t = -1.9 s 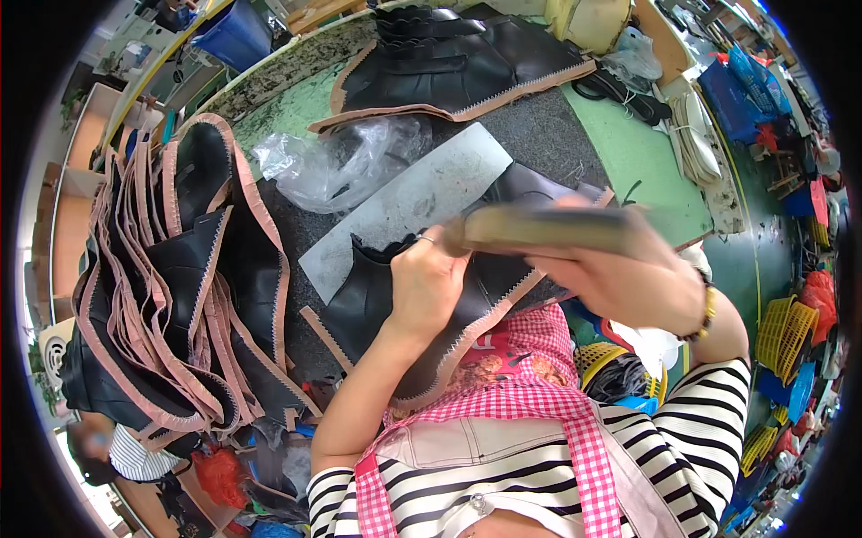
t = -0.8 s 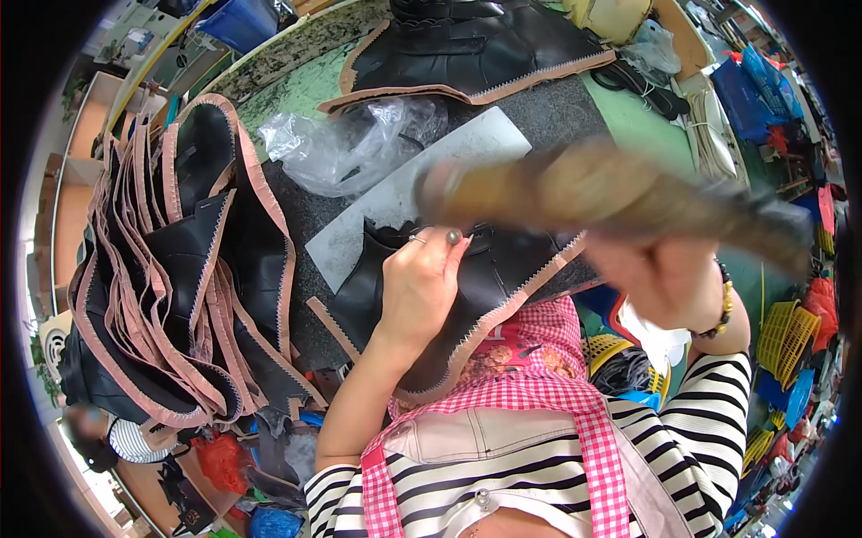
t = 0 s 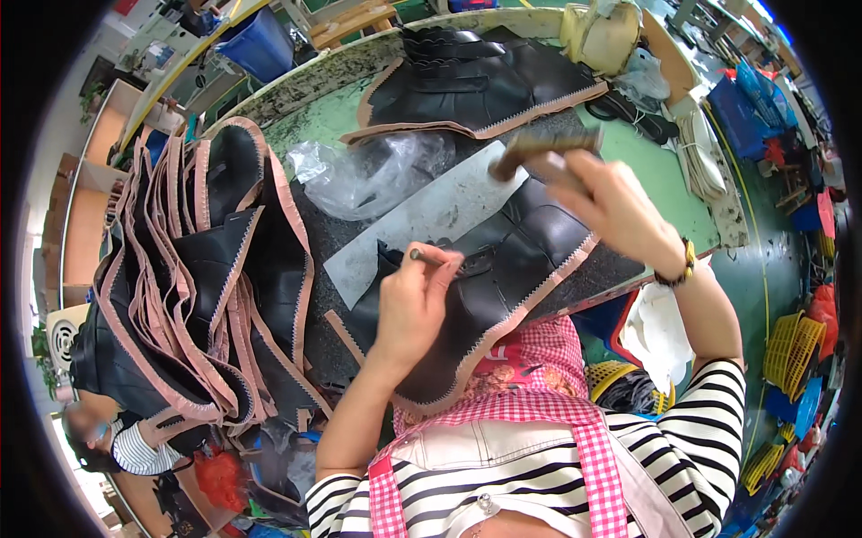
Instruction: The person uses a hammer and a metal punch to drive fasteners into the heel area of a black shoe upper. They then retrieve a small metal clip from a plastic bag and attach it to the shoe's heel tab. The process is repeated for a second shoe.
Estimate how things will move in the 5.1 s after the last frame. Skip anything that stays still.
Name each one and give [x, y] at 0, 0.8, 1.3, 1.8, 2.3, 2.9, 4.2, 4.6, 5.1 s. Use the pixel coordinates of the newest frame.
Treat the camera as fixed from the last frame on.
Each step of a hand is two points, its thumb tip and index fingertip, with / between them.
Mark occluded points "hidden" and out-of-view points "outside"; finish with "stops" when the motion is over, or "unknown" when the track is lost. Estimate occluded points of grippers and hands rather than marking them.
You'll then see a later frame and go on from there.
wooden-handled hammer: [545, 155] [513, 54] [477, 369] [516, 281] [514, 249] [514, 254] [497, 271] [498, 267] [501, 253]
thin metal punch: [424, 258] [404, 265] [388, 271] [418, 274] [421, 280] hidden [409, 291] [401, 290] [415, 296]
black shoe upper with pink trim: [474, 289] [140, 352] [111, 369] stops
black shoe upper with pink trim: [474, 87] [398, 88] [455, 312] [453, 315] [459, 320] [464, 314] [456, 322] stops
left hand: [454, 270]/[444, 259] [100, 320]/[96, 331] [418, 287]/[412, 286] [443, 277]/[439, 278] [442, 281]/[439, 281] [451, 276]/[446, 277] [427, 293]/[421, 293] [423, 292]/[421, 291] [428, 299]/[426, 292]
right hand: [556, 195]/[573, 182] [500, 79]/[514, 77] [493, 372]/[486, 353] [522, 306]/[502, 283] [524, 283]/[539, 263] [523, 283]/[527, 258] [512, 299]/[508, 274] [516, 297]/[525, 275] [511, 295]/[502, 266]

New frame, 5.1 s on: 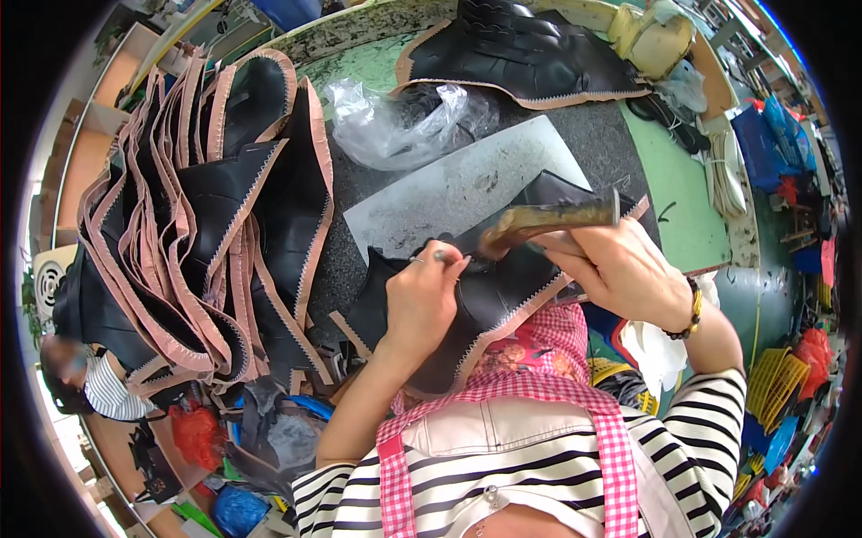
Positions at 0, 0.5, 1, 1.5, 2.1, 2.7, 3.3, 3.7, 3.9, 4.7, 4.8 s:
wooden-handled hammer: [550, 223] [540, 238] [552, 203] [506, 36] [631, 63] [580, 249] [645, 213] [566, 241] [569, 237] [549, 249] [536, 249]
thin metal punch: [443, 257] [445, 234] [455, 246] hidden hidden [492, 224] [491, 231] [471, 220] [478, 221] [443, 223] [418, 229]
black shoe upper with pink trim: [485, 289] [485, 285] [488, 288] [443, 285] [115, 303] [91, 309] stops
black shoe upper with pink trim: [519, 59] [519, 59] [519, 59] [519, 59] [453, 49] [503, 277] [505, 274] [498, 278] [502, 278] [481, 275] [479, 270]
left hand: [456, 262]/[456, 255] [472, 242]/[466, 243] [470, 253]/[467, 252] [293, 379]/[280, 370] [53, 269]/[47, 269] [507, 238]/[500, 237] [501, 236]/[500, 231] [494, 225]/[492, 226] [502, 227]/[498, 229] [462, 225]/[460, 226] [446, 230]/[444, 231]
right hand: [555, 268]/[548, 237] [554, 271]/[575, 257] [570, 237]/[580, 220] [518, 98]/[544, 67] [596, 107]/[596, 77] [581, 283]/[564, 249] [611, 264]/[611, 232] [575, 271]/[585, 254] [580, 270]/[588, 251] [558, 277]/[560, 254] [548, 274]/[559, 255]

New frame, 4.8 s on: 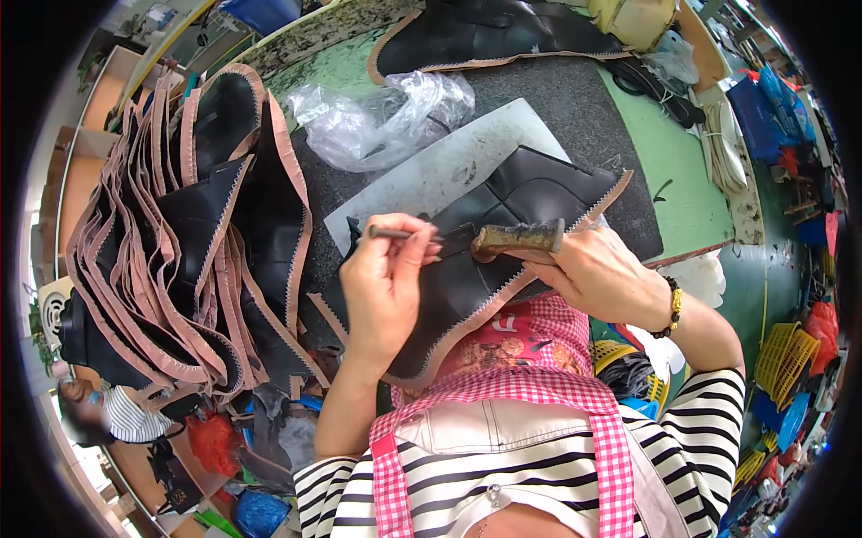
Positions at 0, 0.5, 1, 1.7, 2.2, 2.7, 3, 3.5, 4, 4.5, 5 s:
wooden-handled hammer: [520, 242] [511, 234] [509, 203] [540, 106] [449, 43] [584, 23] [460, 346] [570, 266] [647, 228] [570, 232] [603, 212]
thin metal punch: [392, 233] [404, 235] [412, 238] [405, 242] hidden [216, 302] [347, 235] [472, 218] [490, 226] [476, 216] [463, 217]
black shoe upper with pink trim: [461, 269] [457, 275] [458, 275] [468, 259] [146, 312] [111, 352] [97, 358] stops
black shoe upper with pink trim: [485, 35] [485, 35] [485, 35] [485, 35] [485, 35] [413, 61] [489, 254] [484, 260] [488, 270] stops
left hand: [420, 231]/[420, 231] [424, 235]/[422, 235] [429, 238]/[425, 233] [425, 251]/[422, 250] unknown
right hand: [534, 267]/[545, 246] [523, 261]/[548, 245] [523, 256]/[532, 230] [541, 156]/[568, 142] [472, 61]/[471, 49] [570, 76]/[573, 65] [487, 344]/[470, 297] [570, 291]/[560, 265] [607, 268]/[596, 241] [580, 271]/[588, 250] [596, 254]/[607, 242]

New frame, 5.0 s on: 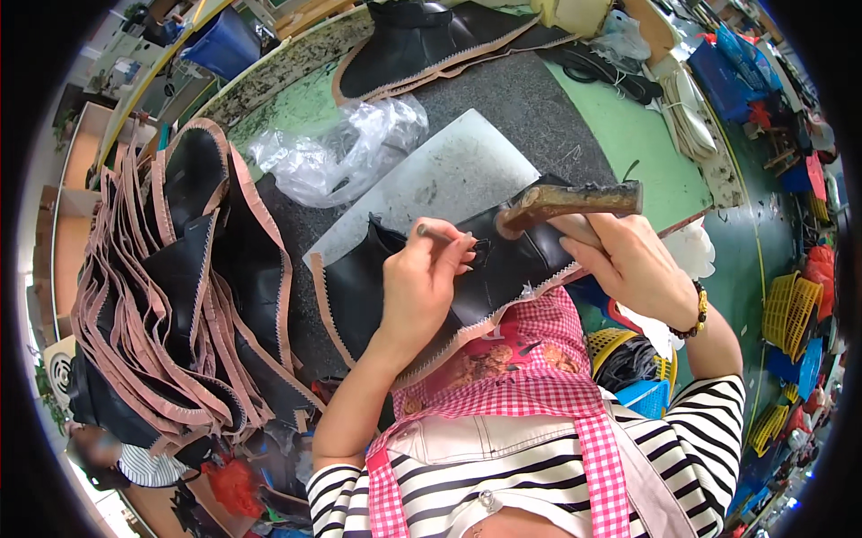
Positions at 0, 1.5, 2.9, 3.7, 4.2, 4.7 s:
wooden-handled hammer: [567, 207] [525, 231] [424, 35] [478, 344] [512, 222] [464, 243]
thin metal punch: [432, 234] [423, 240] hidden [401, 232] [380, 242] [363, 250]
black shoe upper with pink trim: [461, 280] [457, 285] [109, 376] [87, 381] stops
black shoe upper with pink trim: [428, 47] [428, 47] [403, 53] [461, 263] [424, 285] [420, 281]
left hand: [463, 243]/[458, 242] [446, 244]/[443, 245] [60, 356]/[59, 363] [420, 249]/[415, 251] [374, 278]/[352, 266] [389, 249]/[388, 250]
right hand: [566, 250]/[576, 236] [540, 265]/[562, 253] [445, 44]/[445, 38] [494, 357]/[460, 322] [518, 254]/[502, 228] [479, 264]/[493, 240]

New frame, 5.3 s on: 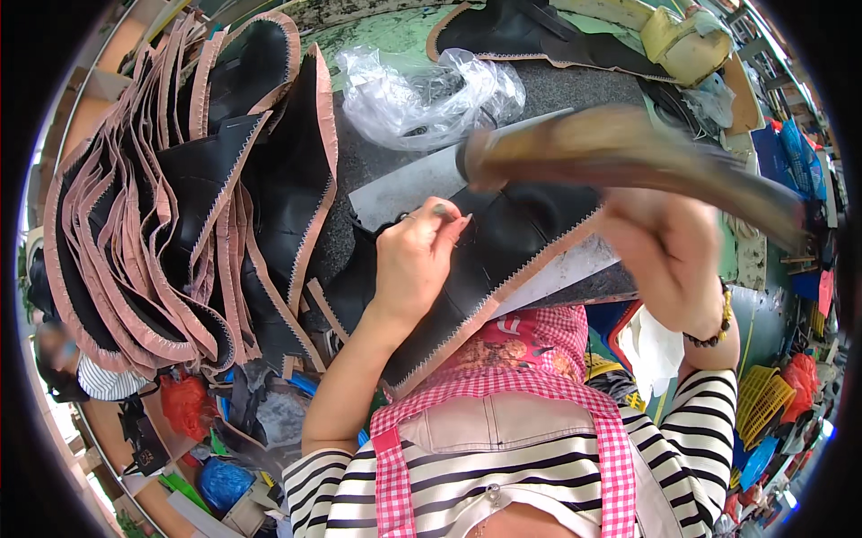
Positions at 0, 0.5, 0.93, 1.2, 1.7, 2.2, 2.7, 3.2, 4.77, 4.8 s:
wooden-handled hammer: [622, 161] [528, 214] [603, 216] [546, 191] [510, 221] [514, 210] [518, 207] [588, 89] [581, 258] [589, 249]
thin metal punch: [443, 213] [430, 206] [426, 202] [422, 199] [408, 220] [419, 223] [411, 220] [402, 226] [384, 247] [378, 251]
black shoe upper with pink trim: [478, 262] [477, 259] [479, 265] [475, 261] [464, 266] [466, 265] [470, 259] [489, 247] [64, 297] [64, 297]
black shoe upper with pink trim: [528, 35] [528, 35] [528, 35] [528, 35] [528, 35] [528, 35] [528, 35] [528, 35] [481, 245] [472, 246]
left hand: [460, 218]/[454, 216] [453, 210]/[451, 210] [468, 220]/[464, 219] [447, 205]/[445, 211] [432, 224]/[428, 222] [438, 228]/[433, 226] [434, 223]/[430, 225] [425, 234]/[416, 234] [400, 257]/[387, 257] [393, 261]/[379, 262]
right hand: [577, 240]/[572, 208] [539, 249]/[563, 237] [582, 231]/[588, 196] [555, 235]/[581, 223] [527, 260]/[552, 245] [532, 250]/[551, 231] [538, 244]/[562, 228] [583, 147]/[609, 137] [565, 313]/[554, 271] [575, 303]/[567, 255]

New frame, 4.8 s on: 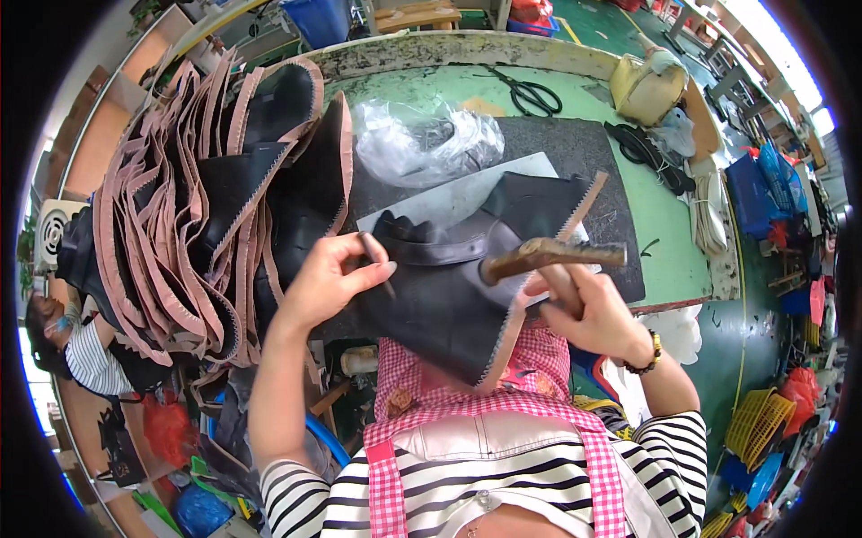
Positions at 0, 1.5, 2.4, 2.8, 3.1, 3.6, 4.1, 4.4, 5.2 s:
wooden-handled hammer: [554, 261] [504, 234] [492, 247] [493, 247] [529, 192] [489, 237] [557, 154] [540, 121] [571, 147]
thin metal punch: [379, 265] [418, 235] [404, 244] [402, 246] [409, 250] [406, 246] [411, 243] [424, 282] hidden
black shoe upper with pink trim: [458, 276] [461, 283] [456, 289] [456, 290] [453, 290] [460, 285] [466, 274] [473, 272] [53, 224]
left hand: [390, 274]/[378, 275] [440, 245]/[437, 244] [426, 249]/[421, 249] [426, 249]/[421, 251] [429, 253]/[423, 254] [426, 252]/[423, 254] [422, 254]/[411, 253] [410, 309]/[403, 297] unknown
right hand: [546, 309]/[535, 268] [516, 268]/[536, 256] [507, 277]/[526, 264] [508, 277]/[528, 266] [519, 244]/[518, 220] [506, 267]/[527, 253] [556, 182]/[574, 174] [553, 136]/[560, 123] [565, 219]/[581, 211]

